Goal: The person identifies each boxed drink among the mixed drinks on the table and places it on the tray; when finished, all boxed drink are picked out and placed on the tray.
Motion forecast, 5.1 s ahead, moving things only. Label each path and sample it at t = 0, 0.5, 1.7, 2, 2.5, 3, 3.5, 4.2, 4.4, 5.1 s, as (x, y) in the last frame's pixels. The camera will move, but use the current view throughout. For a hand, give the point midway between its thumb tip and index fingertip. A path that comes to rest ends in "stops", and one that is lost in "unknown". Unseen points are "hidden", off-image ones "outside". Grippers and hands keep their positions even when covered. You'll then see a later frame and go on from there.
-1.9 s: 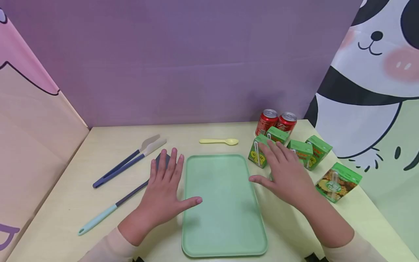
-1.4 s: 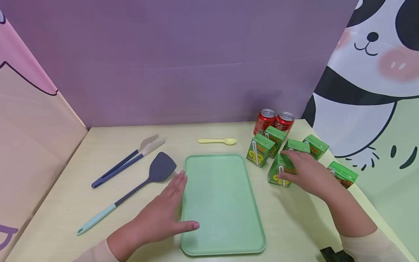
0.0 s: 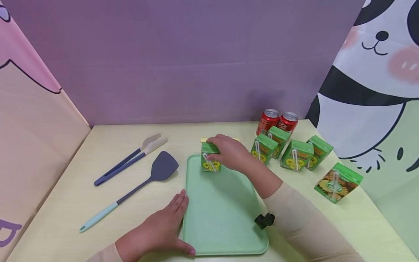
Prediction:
green chrysanthemum tea carton: (211, 157) (200, 157) stops
green chrysanthemum tea carton: (263, 150) (263, 150) (262, 151) (261, 150) (260, 146) (235, 153) (226, 159) stops
right hand: (215, 150) (203, 150) (266, 138) (266, 140) (266, 137) (240, 145) (229, 151) (232, 152) (233, 148) (275, 132)

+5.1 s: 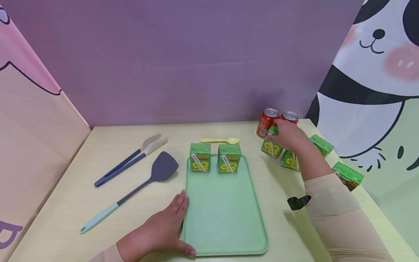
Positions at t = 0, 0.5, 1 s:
green chrysanthemum tea carton: (272, 143) (271, 142) (262, 129)
right hand: (275, 131) (277, 133) (268, 119)

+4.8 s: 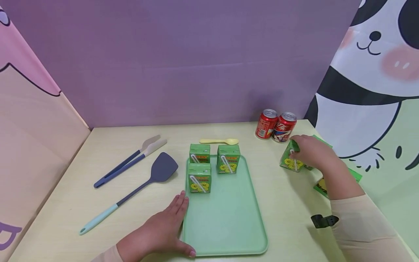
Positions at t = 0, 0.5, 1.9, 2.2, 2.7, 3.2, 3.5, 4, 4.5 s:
green chrysanthemum tea carton: (293, 156) (276, 155) (229, 178) stops
green chrysanthemum tea carton: (317, 151) (317, 151) (317, 151) (317, 151) (317, 151) (317, 151) (308, 152) (306, 151) (297, 145)
right hand: (294, 149) (279, 148) (235, 167) (262, 144) (314, 127) (318, 139) (318, 146) (315, 143) (303, 139)

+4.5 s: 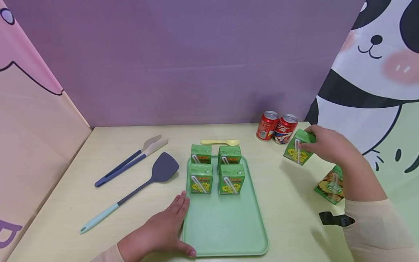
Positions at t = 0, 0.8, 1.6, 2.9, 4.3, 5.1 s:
green chrysanthemum tea carton: (299, 147) (258, 194) (212, 211) (205, 213) stops
green and brown drink carton: (331, 186) (331, 186) (331, 186) (331, 186) (335, 186) (319, 184)
right hand: (304, 141) (262, 187) (217, 204) (234, 180) (338, 164) (317, 171)

